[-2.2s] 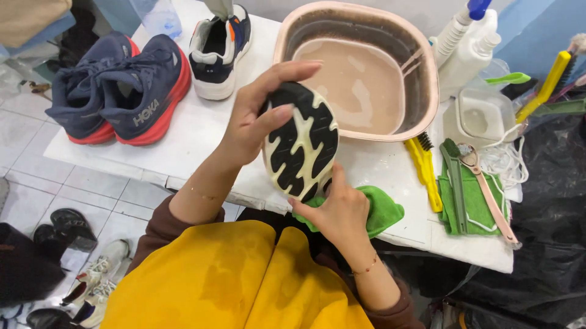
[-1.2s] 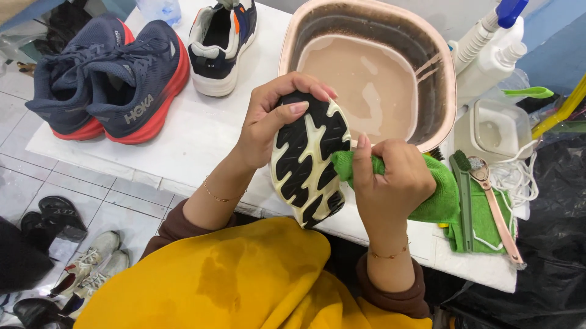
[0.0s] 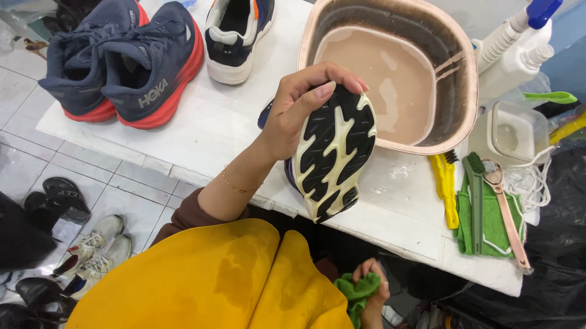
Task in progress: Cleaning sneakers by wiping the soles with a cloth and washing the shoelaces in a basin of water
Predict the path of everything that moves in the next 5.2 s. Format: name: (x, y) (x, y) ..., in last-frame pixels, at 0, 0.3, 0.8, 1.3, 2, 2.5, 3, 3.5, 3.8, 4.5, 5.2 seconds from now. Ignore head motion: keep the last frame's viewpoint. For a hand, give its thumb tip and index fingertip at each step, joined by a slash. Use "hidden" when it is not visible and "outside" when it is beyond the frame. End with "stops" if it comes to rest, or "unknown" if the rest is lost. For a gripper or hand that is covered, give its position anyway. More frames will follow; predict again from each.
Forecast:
navy and white sneaker with orange accents: (330, 151) (330, 155) (331, 156) (320, 169) (314, 169) (322, 183) (333, 181) (339, 180) (341, 168) (347, 174) (349, 168)
green microfiber cloth: (357, 292) (359, 238) (361, 219) (381, 210) (452, 156) (463, 146) (557, 136) (545, 128) (539, 154) (536, 144) (463, 145)
left hand: (330, 86)/(357, 93) (330, 93)/(354, 92) (297, 86)/(353, 88) (271, 116)/(346, 114) (263, 155)/(353, 90) (272, 185)/(343, 78) (284, 170)/(346, 86) (301, 167)/(351, 86) (304, 142)/(344, 61) (318, 159)/(356, 71) (313, 149)/(348, 68)
right hand: (383, 283)/(365, 276) (343, 224)/(355, 221) (336, 206)/(351, 204) (343, 208)/(358, 204) (377, 127)/(378, 148) (429, 118)/(422, 132) (438, 102)/(432, 133) (385, 100)/(401, 126) (474, 104)/(494, 148) (396, 108)/(412, 139) (421, 105)/(427, 129)

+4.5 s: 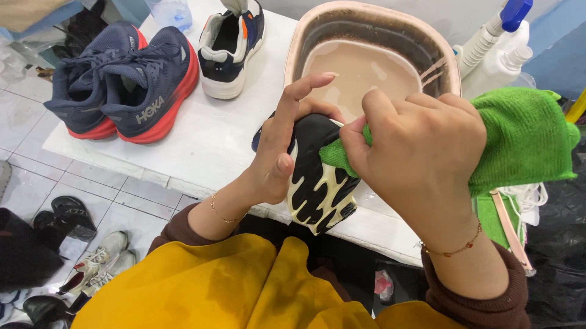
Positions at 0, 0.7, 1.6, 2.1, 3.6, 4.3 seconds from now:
navy and white sneaker with orange accents: (319, 174) (322, 168) (320, 182) (318, 192) (338, 154) (342, 158)
green microfiber cloth: (504, 139) (442, 144) (458, 116) (453, 120) (452, 226) (439, 164)
left hand: (284, 159)/(325, 81) (281, 151)/(319, 79) (289, 200)/(319, 87) (284, 217)/(300, 97) (319, 110)/(358, 111) (342, 120)/(360, 105)
right hand: (369, 112)/(385, 140) (395, 108)/(402, 131) (388, 98)/(403, 116) (366, 111)/(385, 136) (357, 171)/(363, 195) (360, 164)/(364, 179)

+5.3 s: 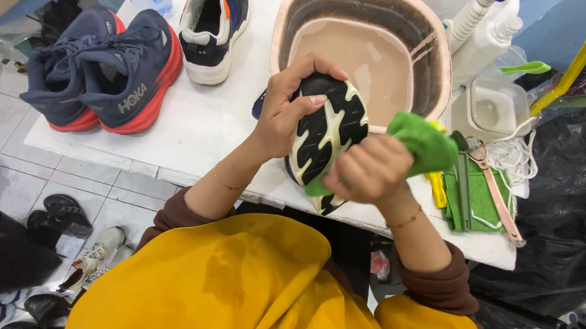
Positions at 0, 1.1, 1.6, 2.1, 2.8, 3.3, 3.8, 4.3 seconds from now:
navy and white sneaker with orange accents: (326, 135) (311, 151) (313, 155) (311, 164) (264, 165) (221, 217) (269, 113) (247, 59)
navy and white sneaker with orange accents: (212, 38) (212, 38) (212, 38) (212, 38) (212, 38) (212, 38) (212, 38) (200, 30)
green microfiber cloth: (417, 148) (484, 71) (429, 75) (389, 175) (469, 204) (461, 193) stops
left hand: (319, 98)/(341, 83) (296, 121)/(319, 66) (297, 122)/(312, 59) (281, 129)/(308, 105) (169, 128)/(175, 94) (89, 174)/(84, 149) (213, 61)/(182, 22) (209, 54)/(186, 37)
right hand: (337, 158)/(355, 174) (391, 59)/(403, 78) (360, 83)/(380, 89) (386, 147)/(385, 163) (440, 153)/(453, 168) (357, 191)/(349, 184) (288, 242)/(346, 181) (241, 154)/(274, 120)

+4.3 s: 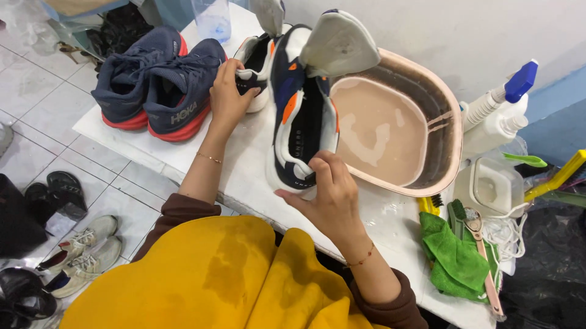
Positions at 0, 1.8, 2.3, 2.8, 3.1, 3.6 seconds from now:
navy and white sneaker with orange accents: (302, 114) hidden hidden (301, 59) (308, 58) (308, 64)
navy and white sneaker with orange accents: (255, 69) hidden hidden (238, 72) (254, 64) (263, 58)
right hand: (277, 189)/(313, 167) (350, 191)/(360, 184) (385, 194)/(395, 190) (392, 187)/(389, 182) (390, 189)/(389, 183) (385, 189)/(390, 180)

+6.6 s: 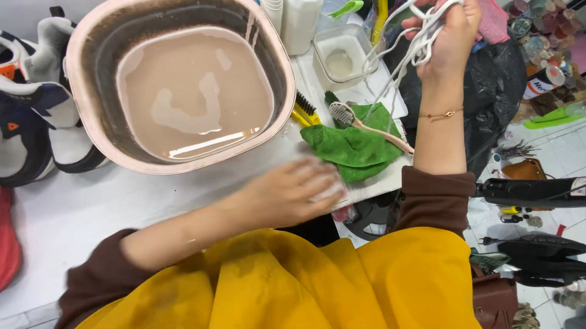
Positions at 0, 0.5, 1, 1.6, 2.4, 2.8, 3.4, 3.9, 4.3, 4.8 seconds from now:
bunch of white shoelaces: (423, 37) hidden hidden (213, 125) (216, 121) (214, 85) (169, 86) (188, 81) (167, 87) (180, 96)
pink plastic basin: (181, 82) (181, 82) (185, 82) (188, 104) (194, 123) stops
light green toothbrush: (346, 10) (346, 10) (346, 10) (346, 10) (346, 10) (346, 10) (346, 10) (346, 10) (346, 10) (332, 6)
pink long-handled brush: (371, 130) (375, 136) (338, 115) stops
left hand: (324, 194)/(339, 178) (372, 181)/(385, 152) (229, 161)/(220, 153) (217, 184)/(213, 188) (181, 65)/(194, 63) (190, 71)/(225, 85) (167, 60)/(174, 77) (189, 84)/(192, 89) (123, 45)/(190, 48) (166, 57)/(171, 87)

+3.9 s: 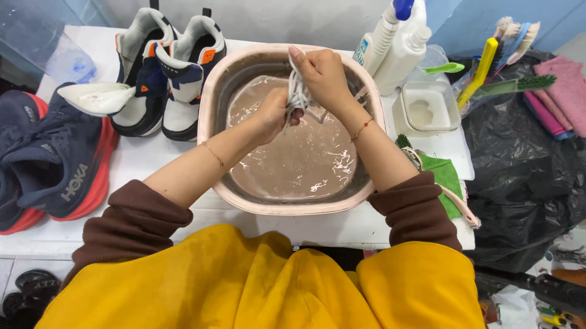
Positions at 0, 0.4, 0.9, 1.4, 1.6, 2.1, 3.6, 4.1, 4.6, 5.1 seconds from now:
bunch of white shoelaces: (298, 93) (282, 93) (287, 103) (289, 106) (292, 104) (297, 101) (278, 96) (315, 150) (283, 111) (281, 108)
light green toothbrush: (444, 69) (444, 69) (436, 64) (430, 66) (428, 67) (499, 43) (417, 65) stops
left hand: (297, 96)/(298, 101) (269, 54)/(311, 69) (290, 70)/(284, 94) (290, 70)/(284, 93) (292, 72)/(287, 95) (295, 71)/(299, 91) (270, 53)/(313, 90) (296, 100)/(292, 104) (298, 77)/(306, 94) (291, 71)/(291, 94)
right hand: (292, 48)/(317, 77) (288, 79)/(292, 73) (456, 59)/(450, 57) (454, 67)/(445, 66) (449, 65)/(441, 65) (522, 54)/(519, 46) (273, 98)/(273, 62) (312, 137)/(309, 133) (273, 85)/(289, 94) (277, 82)/(286, 106)

